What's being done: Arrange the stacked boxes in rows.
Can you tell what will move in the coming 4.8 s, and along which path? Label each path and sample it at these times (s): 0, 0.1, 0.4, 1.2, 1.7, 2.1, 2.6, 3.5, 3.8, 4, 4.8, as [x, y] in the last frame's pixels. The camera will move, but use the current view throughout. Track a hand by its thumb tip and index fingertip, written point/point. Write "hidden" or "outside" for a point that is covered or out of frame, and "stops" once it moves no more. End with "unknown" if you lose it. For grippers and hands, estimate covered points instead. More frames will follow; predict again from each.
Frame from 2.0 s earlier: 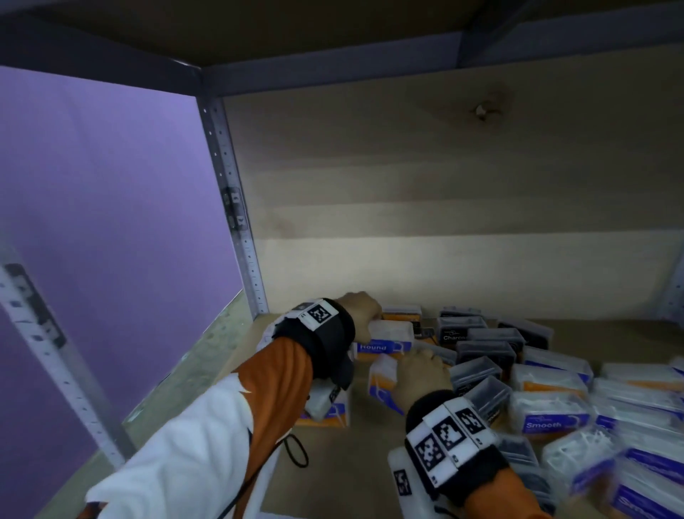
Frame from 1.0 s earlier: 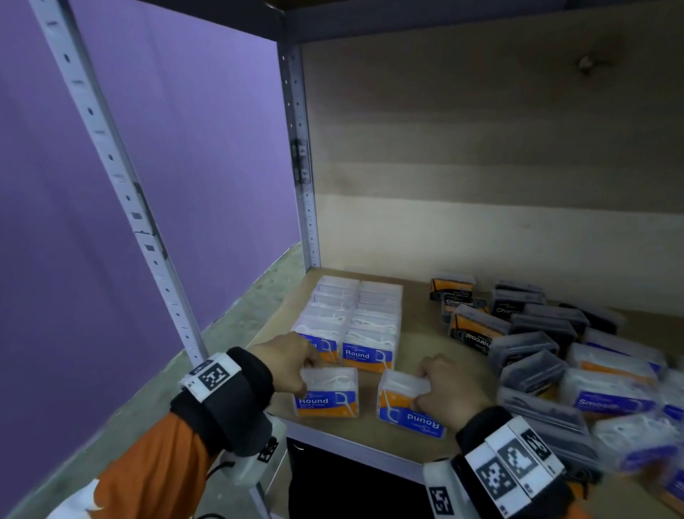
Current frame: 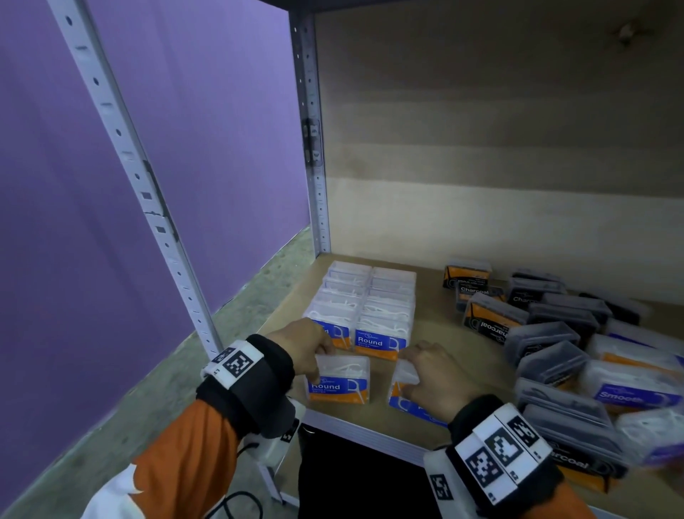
blue-orange Round floss box: [340, 380] [339, 379] [339, 380] [340, 379] [340, 379] [339, 380] [329, 360] [321, 347] stops
blue-orange Round floss box: [413, 394] [410, 389] [408, 380] [419, 385] [421, 392] [416, 391] [393, 375] [371, 356] stops
left hand: [317, 376]/[331, 349] [317, 376]/[332, 348] [317, 377]/[332, 349] [318, 378]/[331, 350] [318, 379]/[332, 352] [319, 378]/[335, 352] [308, 356]/[327, 332] [298, 341]/[320, 320] [299, 339]/[320, 318] [299, 337]/[320, 316] [304, 336]/[319, 313]
right hand: [399, 379]/[391, 349] [399, 375]/[393, 344] [409, 385]/[405, 351] [433, 418]/[449, 398] [433, 424]/[445, 402] [423, 392]/[424, 356] [404, 369]/[400, 351] [384, 355]/[375, 331] [384, 353]/[374, 329] stops

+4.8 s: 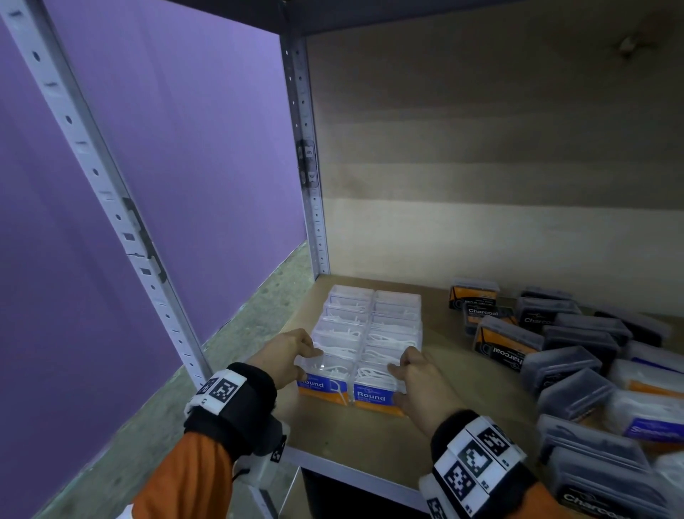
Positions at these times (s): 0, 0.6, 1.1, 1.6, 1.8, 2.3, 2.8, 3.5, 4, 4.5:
blue-orange Round floss box: [377, 388] [379, 388] [395, 396] [386, 392] [386, 392] [386, 392] [386, 392] [386, 392] [386, 392] hidden
black Charcoal floss box stack: [601, 472] [601, 472] [601, 472] [574, 472] [575, 473] [577, 474] [574, 473] [580, 475] [599, 485] [599, 485]
left hand: [306, 370]/[320, 343] [312, 367]/[322, 343] [422, 388]/[433, 362] [578, 484]/[573, 420] [578, 487]/[571, 422] [578, 481]/[574, 422] [576, 480]/[572, 422] [581, 479]/[579, 420] [609, 472]/[575, 436] outside/[671, 455]
right hand: [392, 382]/[379, 357] [391, 386]/[385, 356] [512, 436]/[495, 393] [590, 501]/[589, 426] [595, 511]/[596, 434] [594, 509]/[605, 430] [598, 509]/[593, 431] [604, 506]/[598, 434] outside/[659, 454] outside

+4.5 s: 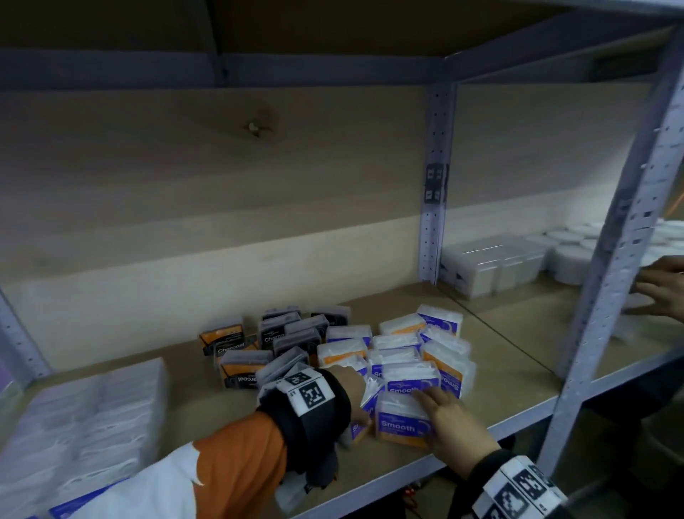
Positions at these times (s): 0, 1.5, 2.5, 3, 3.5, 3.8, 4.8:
blue-orange Smooth floss box: [368, 392] [388, 370] stops
blue-orange Smooth floss box: hidden hidden [342, 385] [339, 384] [356, 393] [357, 392] [358, 383]
blue-orange Smooth floss box: [405, 418] [420, 378] stops
blue-orange Smooth floss box: [342, 351] [342, 351] [342, 351] [342, 351] [355, 353] [356, 354] [350, 362]
blue-orange Smooth floss box: [348, 334] [348, 334] [348, 334] [348, 334] [348, 334] [348, 334] [361, 325]
left hand: [367, 419]/[342, 401] [380, 357]/[378, 346] [342, 388]/[331, 365] [344, 372]/[331, 346] [369, 379]/[347, 357] [371, 379]/[354, 361] [346, 329]/[342, 317]
right hand: [418, 420]/[402, 379] [441, 379]/[431, 347] [435, 380]/[432, 351] [437, 378]/[432, 353] [439, 384]/[435, 359] [434, 380]/[436, 355] [431, 376]/[436, 359]

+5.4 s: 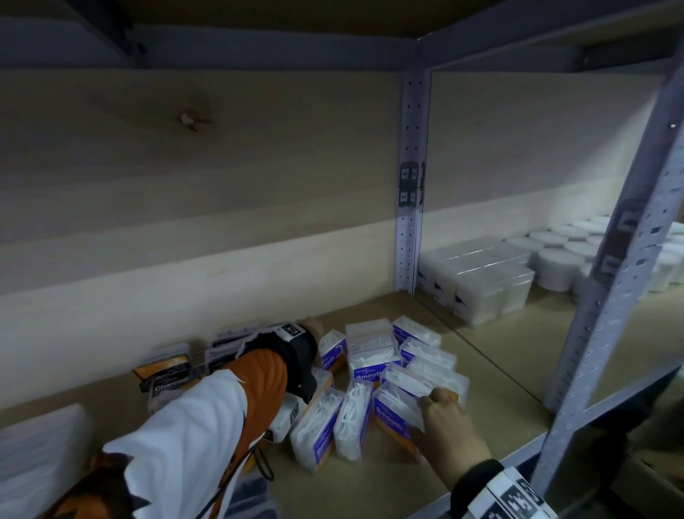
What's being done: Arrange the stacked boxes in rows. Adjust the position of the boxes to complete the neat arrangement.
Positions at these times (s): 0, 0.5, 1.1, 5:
blue-orange Smooth floss box: [331, 349] [317, 353] hidden hidden
black Charcoal floss box: [162, 365] [166, 362] [170, 359] [182, 363]
black Charcoal floss box: [261, 351] [261, 351] [261, 351] [282, 371]
left hand: [316, 376]/[311, 342] [268, 358]/[273, 349] [164, 386]/[163, 366] [176, 356]/[182, 343]
right hand: [408, 417]/[410, 395] [343, 390]/[342, 374] [269, 376]/[273, 367] [278, 361]/[276, 358]

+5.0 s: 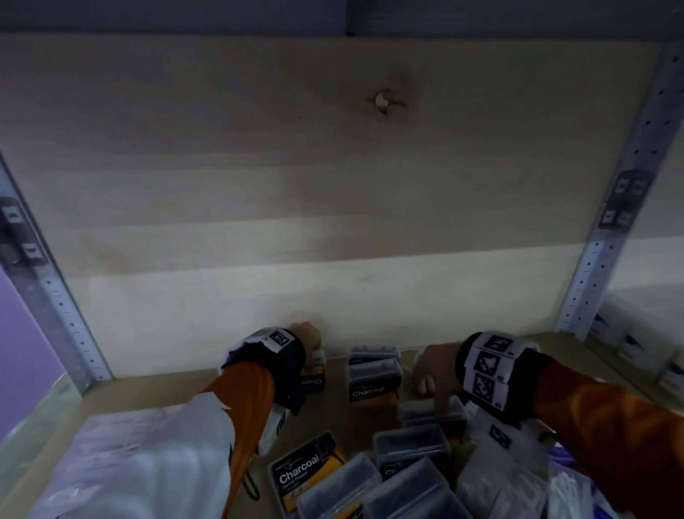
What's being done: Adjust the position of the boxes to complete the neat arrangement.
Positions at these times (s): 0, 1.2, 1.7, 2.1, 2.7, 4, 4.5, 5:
black Charcoal floss box: [312, 370] [309, 377] [289, 381] [276, 389] [306, 399] [308, 403] [317, 395] [317, 395]
black Charcoal floss box: [306, 471] [306, 471] [306, 471] [306, 471] [306, 471] [306, 471] [317, 483] [328, 494]
left hand: [308, 362]/[311, 346] [287, 378]/[292, 355] [260, 385]/[261, 367] [263, 384]/[272, 358] [301, 399]/[301, 374] [307, 404]/[315, 377] unknown
right hand: [432, 403]/[422, 394] [389, 361]/[383, 348] [383, 360]/[384, 366] [387, 354]/[389, 366] [389, 374]/[374, 365] [404, 375]/[395, 364] unknown

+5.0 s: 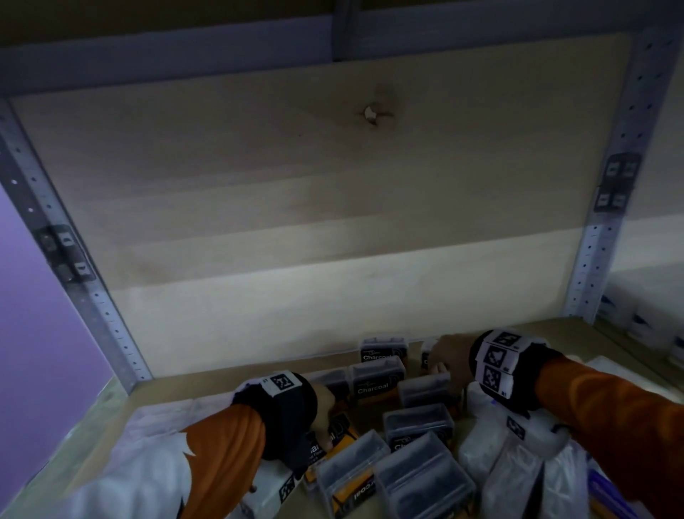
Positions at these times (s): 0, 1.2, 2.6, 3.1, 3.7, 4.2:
black Charcoal floss box: [329, 441] [334, 414] [334, 411] [332, 409] hidden hidden
black Charcoal floss box: [425, 390] [384, 395] stops
left hand: [325, 444]/[312, 420] [325, 413]/[324, 398] [325, 404]/[328, 387] [338, 403]/[336, 396] [369, 452]/[356, 430] [363, 457]/[353, 429]
right hand: [445, 387]/[431, 365] [401, 387]/[385, 367] [399, 382]/[385, 368] [417, 394]/[427, 396] [440, 417]/[430, 407] [446, 412]/[432, 384]

